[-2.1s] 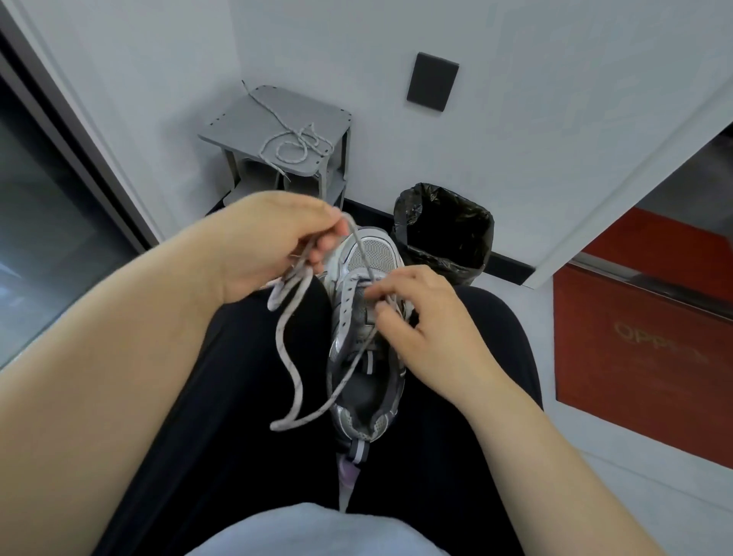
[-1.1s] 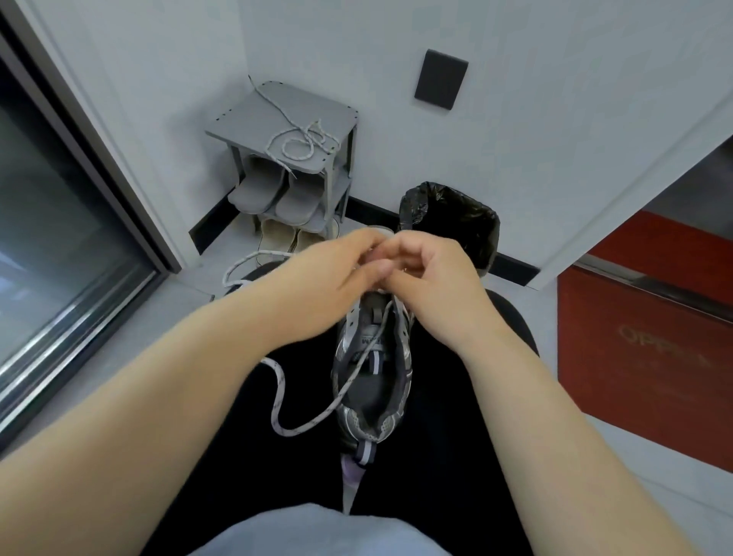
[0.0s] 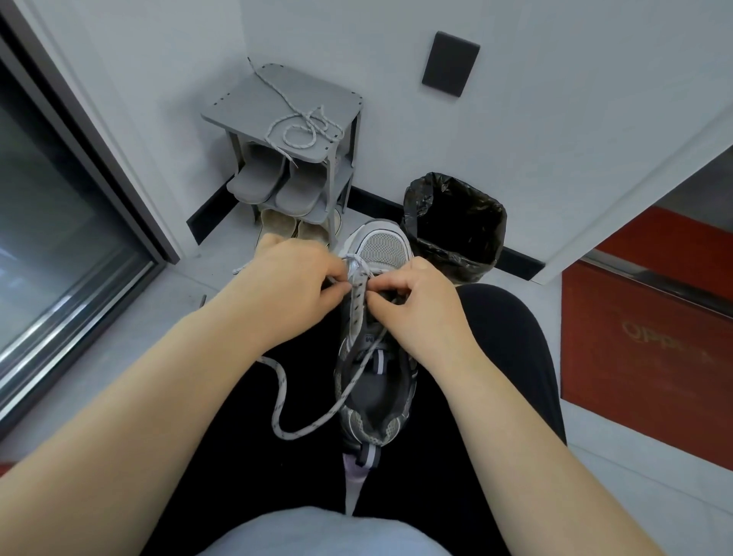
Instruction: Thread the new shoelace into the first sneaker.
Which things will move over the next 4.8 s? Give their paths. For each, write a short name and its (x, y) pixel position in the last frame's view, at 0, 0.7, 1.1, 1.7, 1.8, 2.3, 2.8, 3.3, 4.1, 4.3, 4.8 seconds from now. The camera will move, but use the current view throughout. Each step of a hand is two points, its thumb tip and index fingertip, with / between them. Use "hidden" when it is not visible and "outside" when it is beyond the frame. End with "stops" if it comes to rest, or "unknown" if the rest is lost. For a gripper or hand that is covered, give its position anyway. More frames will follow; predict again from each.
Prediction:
light gray speckled shoelace: (360, 271) (364, 275) (381, 278) (378, 278) (383, 276) (369, 276) (388, 279) (389, 283) (397, 277) (397, 278) (387, 281)
left hand: (358, 272)/(346, 277) (374, 273)/(354, 271) (368, 294)/(370, 234) (361, 296)/(348, 280) (364, 298)/(346, 286) (364, 292)/(351, 270) (363, 296)/(354, 273) (352, 413)/(350, 386) (401, 300)/(404, 294) (399, 300)/(404, 293) (365, 295)/(364, 303)
right hand: (364, 289)/(354, 283) (357, 287)/(354, 284) (515, 209)/(525, 214) (523, 181)/(516, 190) (623, 147)/(627, 155) (368, 276)/(369, 284) (566, 206)/(572, 215) (439, 306)/(400, 281) (421, 302)/(409, 310) (416, 304)/(403, 315) (404, 272)/(412, 281)

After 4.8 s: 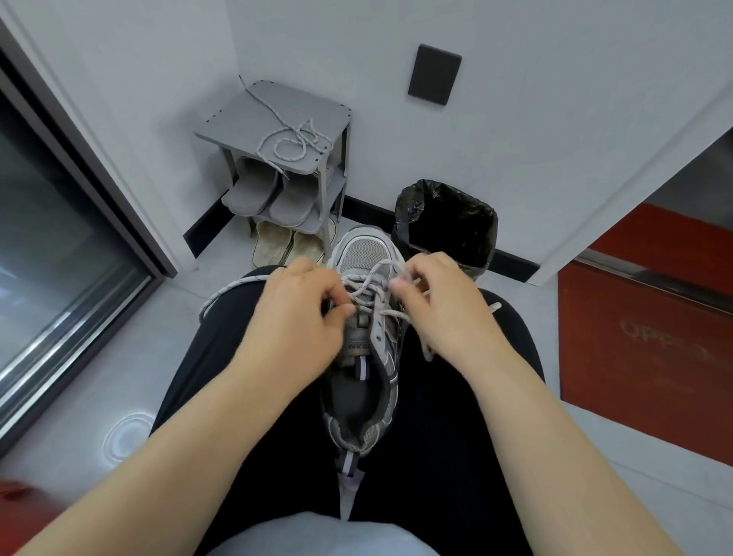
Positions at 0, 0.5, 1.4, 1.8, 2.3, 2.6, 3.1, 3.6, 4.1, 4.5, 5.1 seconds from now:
light gray speckled shoelace: (372, 287) (361, 292) (360, 291) (360, 295) (349, 248) (352, 293) (351, 290) (346, 285) (350, 284) (350, 284) (340, 295)
left hand: (351, 301)/(349, 309) (300, 231)/(302, 265) (275, 185)/(289, 213) (329, 291)/(334, 276) (327, 160)/(352, 167) (239, 216)/(268, 230) (341, 272)/(351, 279) (333, 299)/(337, 306) (340, 290)/(342, 293) (366, 298)/(338, 293) (347, 316)/(331, 278)
right hand: (389, 277)/(397, 286) (385, 328)/(428, 299) (388, 327)/(396, 277) (360, 348)/(372, 351) (362, 266)/(332, 265) (401, 297)/(379, 290) (351, 282)/(347, 282) (350, 307)/(343, 297) (346, 308)/(341, 295) (344, 305)/(340, 305) (341, 305)/(341, 305)

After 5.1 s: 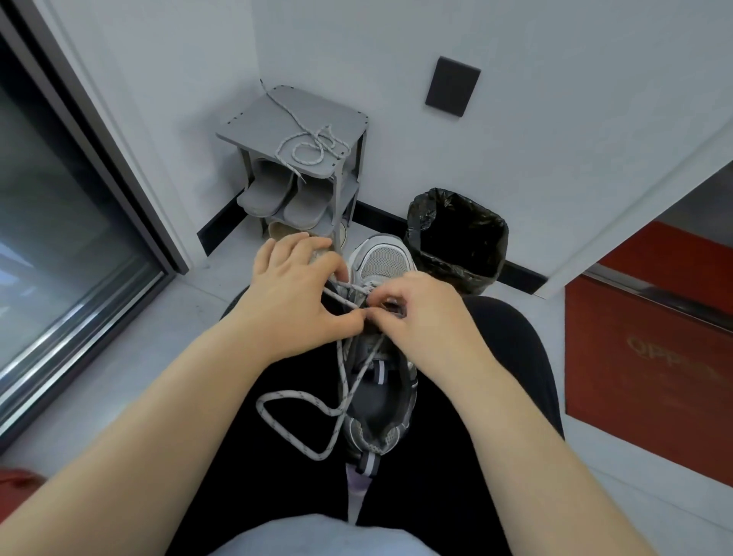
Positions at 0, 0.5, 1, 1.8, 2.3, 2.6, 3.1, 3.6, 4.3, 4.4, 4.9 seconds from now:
light gray speckled shoelace: (360, 298) (380, 301) (362, 302) (390, 302) (380, 300) (394, 299) (393, 299) (389, 304) (382, 304) (382, 306) (376, 304)
left hand: (368, 319)/(350, 281) (362, 316)/(346, 298) (362, 318)/(350, 298) (360, 428)/(353, 375) (294, 239)/(318, 245) (405, 319)/(408, 314) (397, 337)/(398, 330) (375, 332)/(372, 333) (380, 327)/(344, 331) (354, 309)/(327, 323) (249, 211)/(232, 228)
right hand: (361, 308)/(360, 308) (514, 219)/(501, 225) (361, 316)/(364, 321) (576, 228)/(550, 191) (434, 316)/(399, 305) (423, 327)/(411, 329) (407, 325)/(405, 321) (407, 315)/(407, 305) (444, 262)/(450, 296) (449, 266)/(455, 294) (368, 362)/(399, 271)

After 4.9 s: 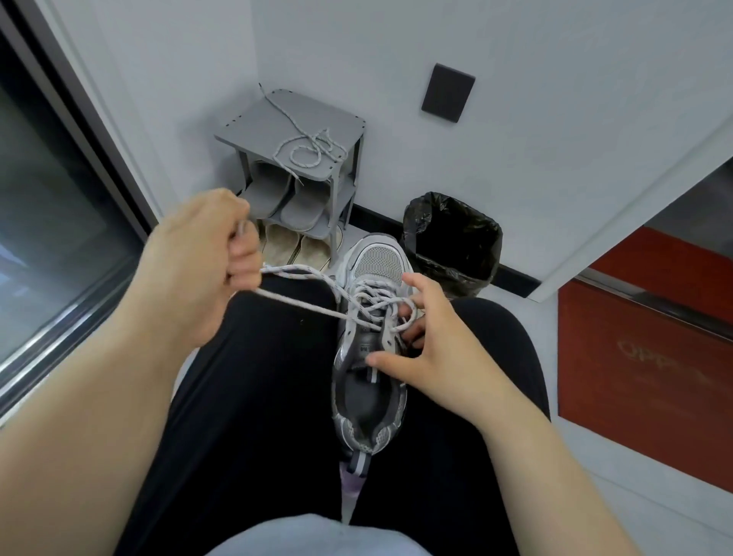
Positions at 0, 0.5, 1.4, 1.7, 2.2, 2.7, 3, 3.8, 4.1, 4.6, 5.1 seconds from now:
light gray speckled shoelace: (371, 303) (375, 307) (340, 270) (358, 288) (355, 308) (363, 301) (361, 296) (373, 308) (367, 307) (376, 306) (364, 318)
left hand: (248, 210)/(231, 227) (333, 267)/(305, 303) (353, 191)/(385, 198) (349, 192)/(369, 189) (284, 238)/(289, 210) (345, 306)/(350, 306) (347, 309)/(349, 312) (367, 320)/(353, 240) (370, 329)/(364, 222) (366, 329)/(363, 243) (353, 329)/(350, 305)
right hand: (363, 360)/(394, 272) (386, 349)/(390, 278) (381, 292)/(357, 284) (322, 319)/(308, 312) (398, 307)/(373, 288) (365, 318)/(362, 322) (361, 326)/(355, 314) (446, 266)/(442, 268) (377, 293)/(374, 304) (543, 213)/(536, 212) (356, 335)/(352, 318)

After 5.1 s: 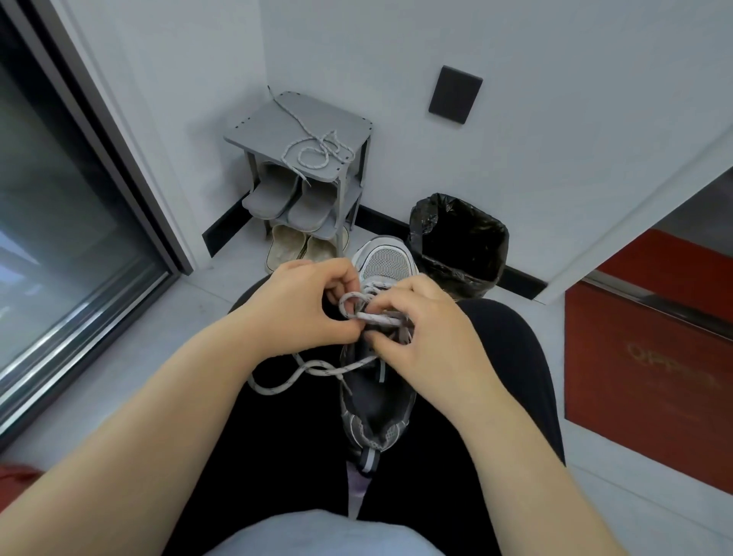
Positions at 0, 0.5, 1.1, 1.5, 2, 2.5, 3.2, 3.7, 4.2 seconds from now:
light gray speckled shoelace: (372, 316) (386, 307) (386, 312) (391, 303) (389, 305) (390, 310) (388, 308) (382, 309) (379, 302)
left hand: (362, 327)/(358, 304) (362, 325)/(365, 297) (348, 288)/(325, 304) (408, 350)/(397, 351) (399, 355)/(400, 344) (376, 347)/(375, 343) (369, 299)/(372, 317) (356, 270)/(334, 296) (302, 193)/(313, 225)
right hand: (364, 333)/(360, 316) (412, 298)/(418, 306) (451, 304)/(431, 293) (419, 337)/(411, 331) (410, 338)/(410, 322) (420, 304)/(420, 317) (459, 280)/(451, 297) (381, 357)/(402, 316) (395, 354)/(404, 306)

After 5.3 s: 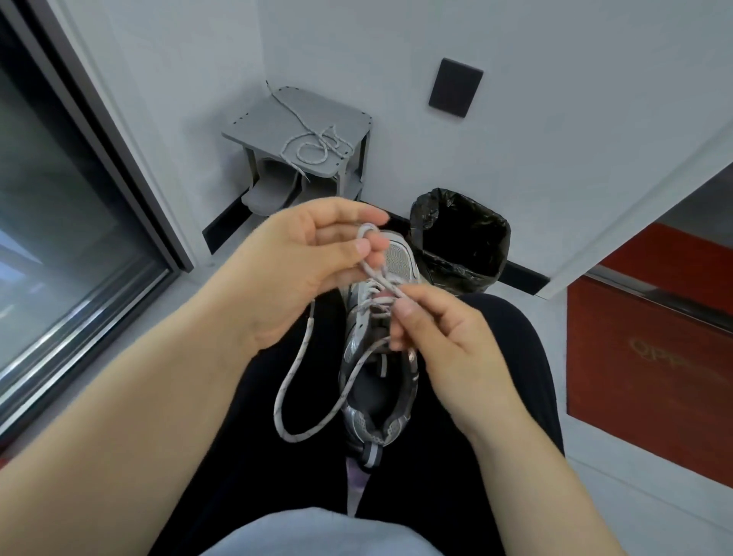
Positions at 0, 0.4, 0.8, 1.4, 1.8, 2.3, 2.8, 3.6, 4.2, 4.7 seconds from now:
light gray speckled shoelace: (378, 292) (374, 300) (339, 401) (370, 308) (370, 305) (376, 313) (373, 312) (382, 318) (381, 330) (379, 321)
left hand: (369, 245)/(391, 220) (292, 244)/(327, 236) (393, 296)/(418, 290) (352, 322)/(356, 325) (359, 323)/(363, 327) (377, 329)/(349, 256) (376, 333)/(359, 293) (381, 339)/(358, 320) (295, 376)/(302, 366) (413, 317)/(404, 319)
right hand: (395, 301)/(373, 292) (401, 317)/(391, 323) (386, 326)/(378, 324) (357, 335)/(363, 322) (364, 339)/(355, 324) (419, 300)/(417, 307) (366, 336)/(366, 334) (415, 289)/(400, 296) (413, 342)/(401, 327) (386, 349)/(387, 348)

